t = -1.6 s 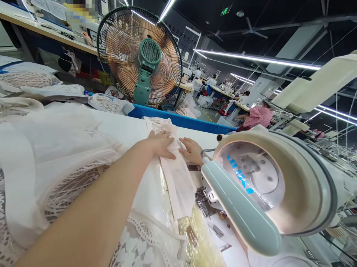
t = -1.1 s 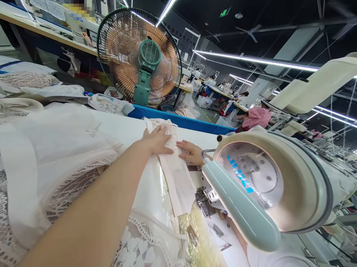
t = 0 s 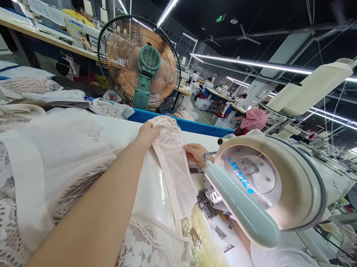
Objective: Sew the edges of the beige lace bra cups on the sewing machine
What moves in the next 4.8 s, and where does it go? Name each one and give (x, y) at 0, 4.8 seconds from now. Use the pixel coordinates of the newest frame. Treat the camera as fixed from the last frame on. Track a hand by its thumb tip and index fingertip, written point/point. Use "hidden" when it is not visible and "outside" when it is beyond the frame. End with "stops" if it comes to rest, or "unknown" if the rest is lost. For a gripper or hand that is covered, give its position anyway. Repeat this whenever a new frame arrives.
beige lace bra piece: (170, 152) (186, 187)
beige lace bra piece: (67, 174) outside
left hand: (158, 127)/(158, 130) outside/(148, 258)
right hand: (181, 146)/(183, 151) (249, 214)/(242, 208)

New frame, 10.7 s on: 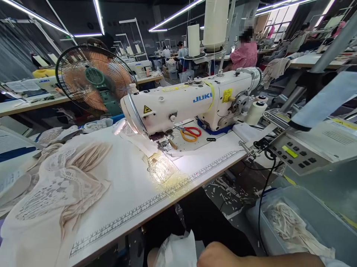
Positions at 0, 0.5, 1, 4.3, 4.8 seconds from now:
beige lace bra piece: (177, 251) (174, 251) (181, 266) (176, 202) (174, 200)
right hand: outside outside/(196, 266) (187, 235)/(201, 232) unknown

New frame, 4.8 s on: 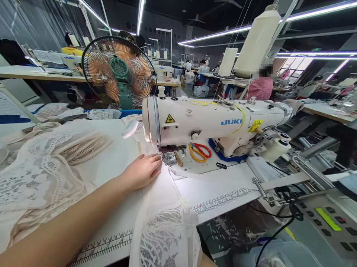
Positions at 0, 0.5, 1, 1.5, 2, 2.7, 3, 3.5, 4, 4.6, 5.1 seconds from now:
beige lace bra piece: (166, 234) (156, 223) (145, 210) (137, 203) (140, 215) (146, 205) (146, 209) (146, 210) (144, 203) (138, 191) (138, 195)
left hand: (159, 170)/(161, 164) (160, 178)/(161, 180) (164, 176)/(163, 183) (163, 170)/(162, 177) (171, 192)/(181, 196) (160, 177)/(161, 178) (158, 180)/(159, 178) (159, 180)/(163, 172) (158, 172)/(161, 167) (154, 166)/(159, 163) (157, 182)/(160, 188)

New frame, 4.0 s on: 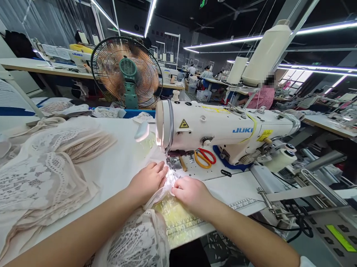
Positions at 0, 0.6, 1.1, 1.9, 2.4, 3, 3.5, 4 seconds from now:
beige lace bra piece: (148, 208) (142, 195) (143, 199) (143, 190) (143, 185) (140, 189) (149, 192) (151, 192)
left hand: (163, 176)/(165, 170) (160, 169)/(164, 166) (163, 186)/(165, 192) (161, 173)/(168, 174) (152, 165)/(162, 166) (158, 175)/(158, 177) (151, 175)/(163, 168) (156, 174)/(164, 167)
right hand: (181, 193)/(179, 196) (172, 184)/(173, 188) (174, 183)/(175, 190) (174, 184)/(171, 187) (174, 185)/(172, 187) (172, 208)/(170, 184) (161, 208)/(165, 216) (165, 204)/(173, 212)

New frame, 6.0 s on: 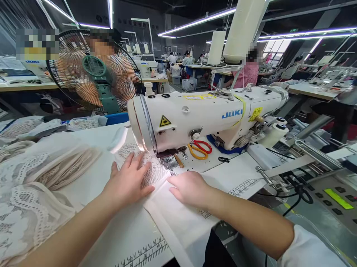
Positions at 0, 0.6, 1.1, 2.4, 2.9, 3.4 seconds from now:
beige lace bra piece: (155, 185) (155, 182) (154, 175) (148, 164) (141, 155) (139, 153)
left hand: (149, 185)/(148, 164) (146, 170)/(146, 159) (165, 196)/(164, 176) (161, 204)/(171, 196) (156, 189)/(166, 186) (150, 178)/(162, 177)
right hand: (171, 188)/(173, 188) (170, 187)/(171, 184) (192, 199)/(181, 195) (189, 197)/(180, 197) (187, 190)/(175, 186) (184, 194)/(168, 172)

